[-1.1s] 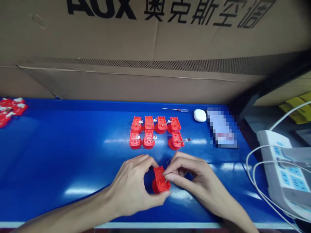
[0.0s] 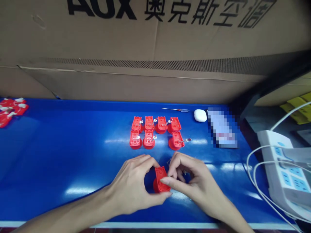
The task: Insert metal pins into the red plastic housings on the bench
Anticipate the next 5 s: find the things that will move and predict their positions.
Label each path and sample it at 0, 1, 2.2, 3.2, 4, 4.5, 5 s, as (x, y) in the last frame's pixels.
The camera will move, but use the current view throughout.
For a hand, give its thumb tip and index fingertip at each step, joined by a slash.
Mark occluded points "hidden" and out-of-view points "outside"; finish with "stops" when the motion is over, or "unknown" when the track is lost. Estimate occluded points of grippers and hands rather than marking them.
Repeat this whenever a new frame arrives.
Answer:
red plastic housing: (161, 181) (162, 180) (159, 168) (159, 169) (163, 185) stops
thin metal spring: hidden hidden (165, 172) (165, 173) (170, 179) stops
left hand: (167, 191)/(160, 176) (168, 192)/(161, 175) (162, 178)/(164, 156) (162, 178)/(163, 157) (170, 199)/(163, 181) (171, 200)/(163, 182) (172, 200)/(164, 183)
right hand: (163, 181)/(172, 180) (165, 177)/(170, 180) (166, 178)/(163, 172) (164, 183)/(162, 171) (172, 172)/(173, 176) (170, 170)/(173, 176) (170, 170)/(168, 176)

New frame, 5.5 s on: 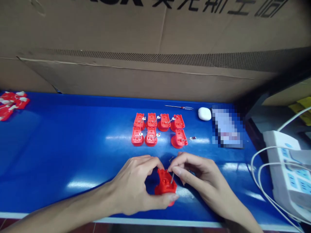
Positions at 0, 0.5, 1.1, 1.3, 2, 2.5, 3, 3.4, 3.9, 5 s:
red plastic housing: (166, 184) (163, 168) (160, 161) stops
metal pin with white collar: hidden hidden (189, 165) (189, 165) (189, 165) (188, 167) (168, 185) (169, 186) (169, 160) (168, 158)
thin metal spring: (173, 178) (168, 170) (164, 160) (163, 160) (162, 159) (163, 163) (163, 163) (163, 163) hidden hidden
left hand: (174, 198)/(165, 180) (167, 180)/(166, 159) (150, 175)/(163, 157) (147, 163)/(160, 159) (160, 167)/(164, 155) (167, 182)/(165, 176) (159, 180)/(168, 184) (163, 182)/(169, 175) (161, 169)/(165, 162) (159, 168)/(163, 163)
right hand: (173, 169)/(172, 176) (178, 164)/(169, 162) (188, 161)/(182, 158) (199, 159)/(193, 158) (188, 159)/(192, 167) (190, 176)/(191, 180) (173, 190)/(168, 183) (177, 193)/(170, 193) (173, 163)/(172, 161) (170, 167)/(168, 164)

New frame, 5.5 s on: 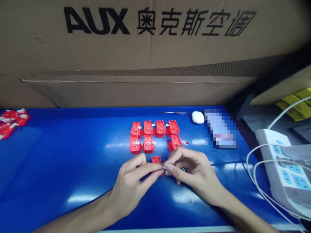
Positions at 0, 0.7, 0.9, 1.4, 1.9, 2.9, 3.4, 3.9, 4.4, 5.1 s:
left hand: (159, 171)/(164, 169) (160, 170)/(165, 169) (160, 170)/(165, 169) (157, 170)/(163, 169) (158, 170)/(163, 169) (159, 176)/(160, 155) (153, 198)/(157, 160) (157, 217)/(168, 171) (157, 207)/(172, 181) (157, 178)/(165, 174)
right hand: (166, 171)/(168, 169) (168, 172)/(169, 174) (168, 173)/(167, 174) (167, 176)/(161, 170) (168, 177)/(164, 172) (167, 176)/(163, 173) (174, 184)/(169, 177) (164, 194)/(155, 189) (174, 201)/(159, 198) (177, 187)/(168, 183)

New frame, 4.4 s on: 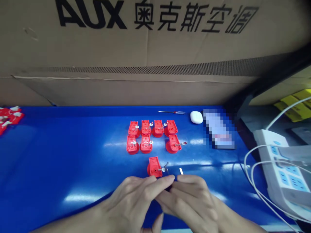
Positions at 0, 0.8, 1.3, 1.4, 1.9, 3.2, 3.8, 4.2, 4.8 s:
red plastic housing: (155, 167) (155, 167) (155, 167) (155, 167) (154, 170) (155, 170) (156, 169) (155, 169) (158, 178)
left hand: (153, 209)/(169, 183) (153, 179)/(162, 175) (151, 180)/(163, 180) (154, 180)/(161, 176) (153, 177)/(157, 159) (153, 176)/(158, 159) (158, 178)/(159, 159) (156, 176)/(159, 159) (163, 185)/(163, 167)
right hand: (170, 204)/(155, 200) (174, 190)/(165, 185) (175, 192)/(162, 186) (174, 191)/(163, 186) (167, 182)/(162, 183) (164, 186)/(158, 176) (174, 185)/(173, 183) (165, 175)/(162, 173) (167, 181)/(161, 168)

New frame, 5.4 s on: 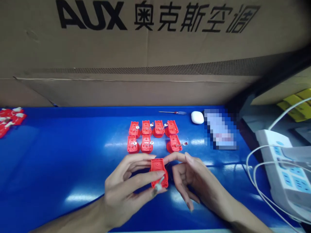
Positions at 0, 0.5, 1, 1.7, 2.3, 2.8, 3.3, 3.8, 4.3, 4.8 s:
metal pin with white collar: (158, 188) (167, 188) (162, 186) (152, 193) (151, 205) (150, 207) (153, 208) (150, 206) (154, 208) (159, 196)
thin metal spring: (161, 181) (164, 182) (162, 182) (158, 182) (160, 183) (161, 185) (161, 184) (155, 197) (155, 199) (161, 186)
left hand: (159, 186)/(163, 177) (159, 189)/(164, 181) (157, 187)/(163, 180) (158, 184)/(158, 174) (151, 185)/(159, 189) (146, 189)/(161, 194) (152, 189)/(164, 191) (154, 184)/(162, 186) (155, 187)/(158, 185) (160, 187)/(160, 173)
right hand: (181, 155)/(163, 165) (165, 168)/(164, 179) (166, 169)/(160, 176) (166, 168)/(164, 179) (166, 170)/(165, 180) (165, 171)/(164, 183) (166, 171)/(164, 182) (163, 171)/(162, 183) (162, 173)/(162, 186) (163, 168)/(164, 181)

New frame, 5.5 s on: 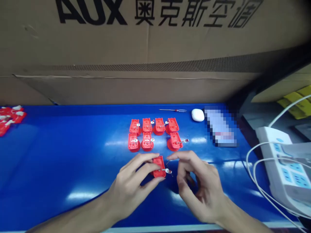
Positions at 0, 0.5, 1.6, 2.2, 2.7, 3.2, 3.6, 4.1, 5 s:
red plastic housing: (158, 167) (158, 165) (162, 142) stops
red plastic housing: (172, 126) (172, 126) (172, 126) (172, 126) (173, 124) (202, 111) (182, 181) (165, 176) (160, 175)
metal pin with white collar: (168, 171) (164, 168) (169, 139) stops
left hand: (160, 176)/(163, 170) (157, 178)/(159, 176) (156, 154)/(164, 148) (152, 154)/(162, 148) (153, 154)/(164, 148) (157, 157)/(167, 152) (175, 197)/(164, 161) (167, 184)/(168, 164) (161, 184)/(160, 167)
right hand: (176, 178)/(169, 158) (179, 177)/(171, 161) (212, 158)/(207, 150) (183, 121)/(181, 121) (174, 120)/(172, 126) (209, 103)/(203, 113) (181, 172)/(188, 172) (183, 170)/(185, 176) (174, 161)/(175, 165)

